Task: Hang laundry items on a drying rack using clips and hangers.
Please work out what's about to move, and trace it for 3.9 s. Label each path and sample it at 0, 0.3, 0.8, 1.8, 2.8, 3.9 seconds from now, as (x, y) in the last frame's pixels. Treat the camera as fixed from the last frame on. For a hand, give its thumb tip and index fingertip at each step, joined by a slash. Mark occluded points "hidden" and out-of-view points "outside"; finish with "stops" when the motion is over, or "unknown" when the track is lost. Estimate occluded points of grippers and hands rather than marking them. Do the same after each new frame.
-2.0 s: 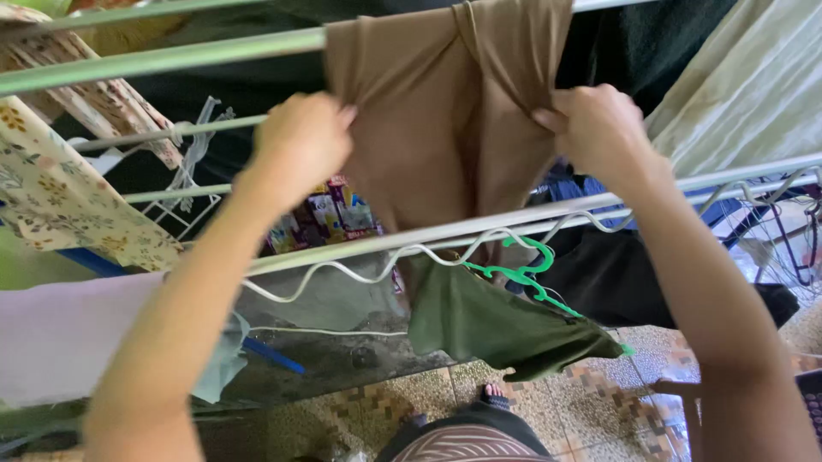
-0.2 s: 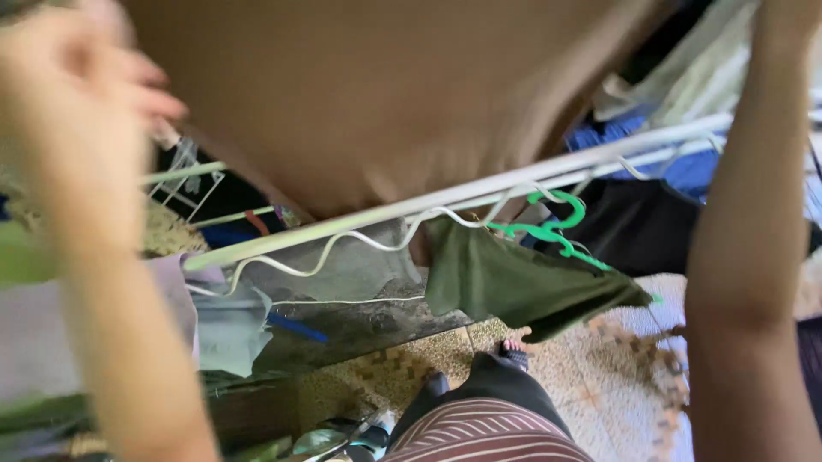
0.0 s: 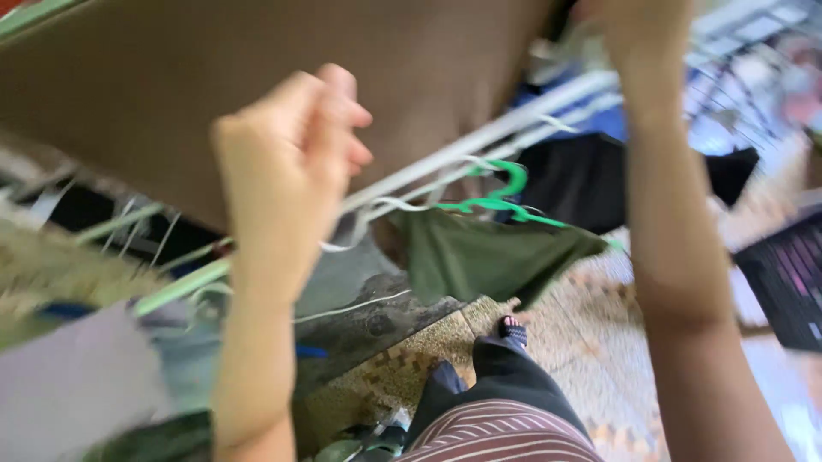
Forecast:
pink shirt: hidden outside outside outside (806, 263) (737, 277)
left hand: (337, 77)/(355, 124) (685, 216)/(671, 231) (814, 410)/(789, 416) outside (759, 252)/(738, 246) (638, 272)/(613, 266)
right hand: outside/(591, 11) (722, 186)/(694, 191) (794, 412)/(778, 404) outside (793, 298)/(794, 295) (748, 266)/(746, 246)

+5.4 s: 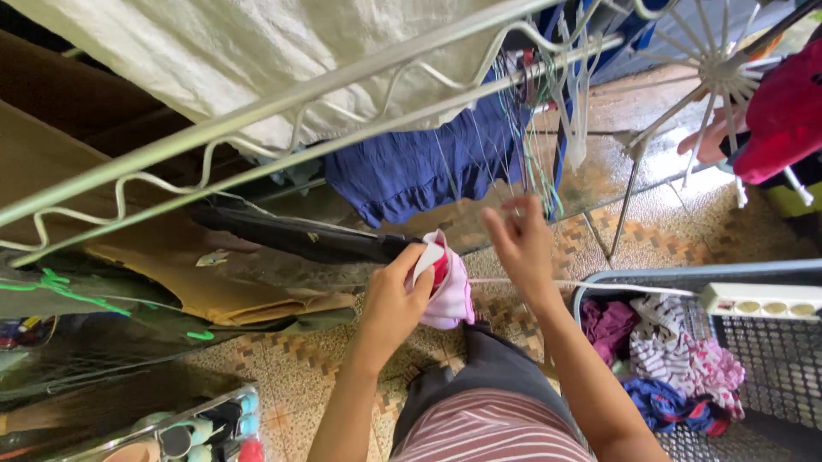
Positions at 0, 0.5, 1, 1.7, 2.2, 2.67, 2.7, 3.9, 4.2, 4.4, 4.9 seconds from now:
pink shirt: (443, 282) (414, 345) (320, 369) outside (189, 453) (337, 384) (342, 380) outside outside outside outside
thin wire hanger: hidden hidden (314, 339) (210, 388) (180, 409) hidden hidden hidden hidden hidden hidden
olive top on green hanger: (90, 321) (90, 321) (90, 321) (90, 321) (90, 321) (90, 321) (90, 321) (90, 321) (90, 321) (90, 321) (67, 444)
mustard top on wire hanger: (218, 289) (218, 289) (218, 289) (218, 289) (218, 289) (218, 289) (218, 289) (218, 289) (218, 289) (218, 289) (265, 337)
left hand: (430, 268)/(432, 253) (393, 335)/(411, 316) (246, 326)/(247, 316) (124, 452)/(102, 448) (89, 431)/(56, 421) (233, 369)/(219, 365) (247, 367)/(238, 364) outside/(167, 435) (161, 438)/(116, 407) (78, 459)/(24, 438) (37, 434)/outside
right hand: (495, 208)/(505, 206) (651, 320)/(614, 314) (406, 340)/(393, 339) outside/(232, 428) (278, 394)/(269, 391) (368, 326)/(373, 328) (369, 323)/(375, 324) (256, 426)/(241, 417) (197, 439)/(158, 419) (185, 313)/(169, 295) (148, 339)/(142, 331)

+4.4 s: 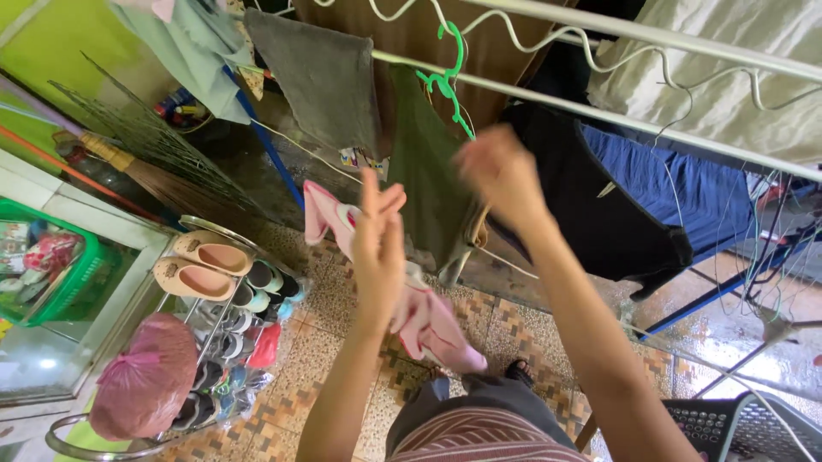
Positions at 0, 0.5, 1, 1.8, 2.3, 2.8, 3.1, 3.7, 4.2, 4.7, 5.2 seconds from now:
pink shirt: (405, 295) (434, 293) (503, 313) (639, 340) outside outside outside outside outside outside outside
olive top on green hanger: (430, 160) (458, 193) (479, 266) (626, 322) outside outside outside outside outside outside outside
mustard top on wire hanger: (478, 231) (494, 266) (514, 309) (598, 372) outside hidden hidden hidden outside outside outside
black shirt on wire hanger: (597, 199) (597, 199) (597, 199) (596, 410) outside outside outside outside outside outside outside
left hand: (399, 211)/(375, 169) (428, 171)/(406, 130) (452, 143)/(458, 141) (746, 246)/(752, 218) outside outside outside outside outside outside outside
right hand: (463, 172)/(468, 151) (479, 169)/(479, 160) (593, 182)/(607, 170) (667, 354)/(658, 323) outside outside outside outside outside outside outside

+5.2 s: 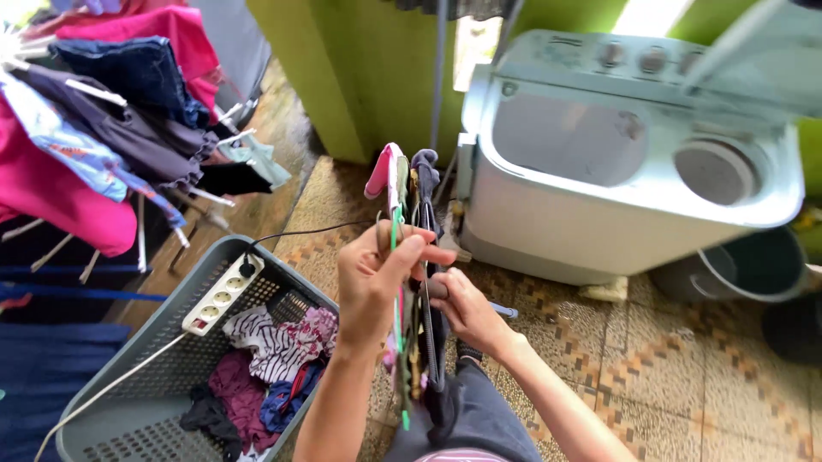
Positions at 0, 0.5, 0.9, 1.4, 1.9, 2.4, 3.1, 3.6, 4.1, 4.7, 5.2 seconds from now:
pink shirt: (388, 257) (480, 395) outside outside outside outside outside outside outside outside hidden
olive top on green hanger: (405, 314) (480, 420) outside outside outside outside outside outside outside hidden hidden
mustard top on wire hanger: (416, 346) (489, 432) outside outside outside outside outside hidden hidden outside hidden
black shirt on wire hanger: (433, 321) (520, 421) outside outside outside outside hidden hidden hidden hidden hidden
gray clothes-lifting pole: (443, 293) (534, 388) (604, 455) outside outside outside outside outside hidden hidden hidden
left hand: (415, 237)/(424, 238) (545, 300)/(554, 304) (713, 391)/(721, 398) outside/(818, 457) outside outside outside outside outside unknown
right hand: (433, 302)/(433, 282) (507, 367)/(513, 340) (590, 444)/(599, 413) outside outside outside outside outside unknown

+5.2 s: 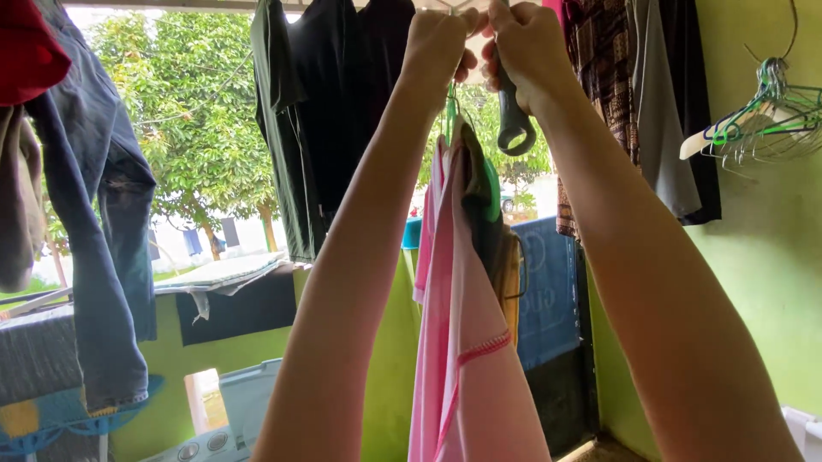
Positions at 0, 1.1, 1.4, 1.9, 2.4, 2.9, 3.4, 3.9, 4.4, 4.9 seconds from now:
pink shirt: (462, 334) outside outside outside outside outside outside outside outside outside
olive top on green hanger: (482, 205) outside outside outside outside outside outside outside outside (641, 414)
mustard top on wire hanger: (511, 282) outside outside outside outside outside (560, 416) (531, 378) (548, 263) (464, 168)
gray clothes-lifting pole: (507, 64) outside outside outside outside outside outside outside (625, 370) (559, 143)
left hand: (472, 12)/(481, 29) (544, 349)/(557, 342) (596, 348)/(612, 343) (613, 338)/(631, 336) (537, 358)/(554, 359) outside outside (578, 400)/(573, 406) (575, 387)/(576, 387) (545, 179)/(545, 212)
right hand: (496, 4)/(484, 31) outside outside outside outside outside (593, 439)/(581, 411) outside outside (568, 181)/(555, 191)

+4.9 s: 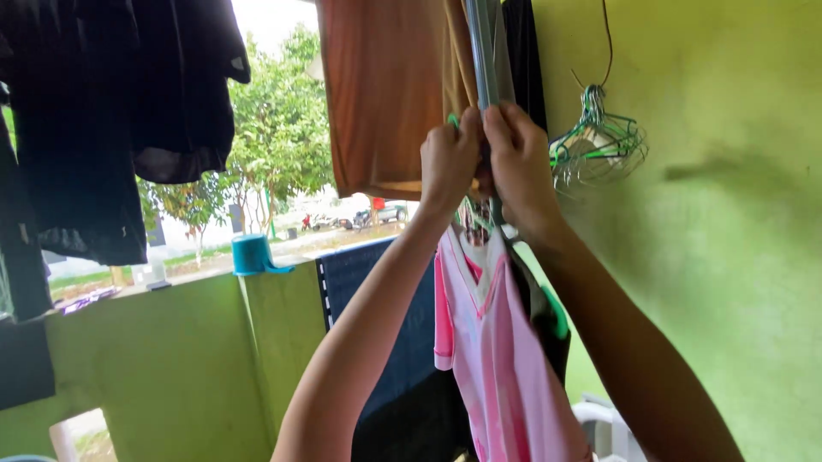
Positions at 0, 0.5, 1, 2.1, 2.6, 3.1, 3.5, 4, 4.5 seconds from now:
pink shirt: (495, 359) (470, 338) (473, 424) outside outside outside outside outside (484, 460)
olive top on green hanger: (539, 314) (535, 313) (500, 407) outside (525, 442) (525, 441) (526, 433) (522, 413) (508, 390)
mustard top on wire hanger: (392, 96) (338, 73) hidden hidden hidden hidden hidden hidden hidden
gray clothes-lifting pole: (485, 71) (473, 40) (516, 226) outside (568, 450) outside outside (568, 455) (552, 448)
left hand: (472, 108)/(473, 142) (465, 74)/(474, 113) (491, 267)/(490, 249) (515, 335)/(524, 306) (501, 326)/(507, 291) (499, 316)/(501, 281) (494, 311)/(498, 273) (484, 311)/(482, 266) (475, 378)/(479, 365)
right hand: (491, 113)/(479, 123) (480, 65)/(469, 77) (521, 308)/(525, 289) outside/(538, 441) (553, 436)/(556, 400) (536, 442)/(543, 414) (537, 437)/(539, 410) (533, 427)/(533, 400) (527, 376)/(521, 356)

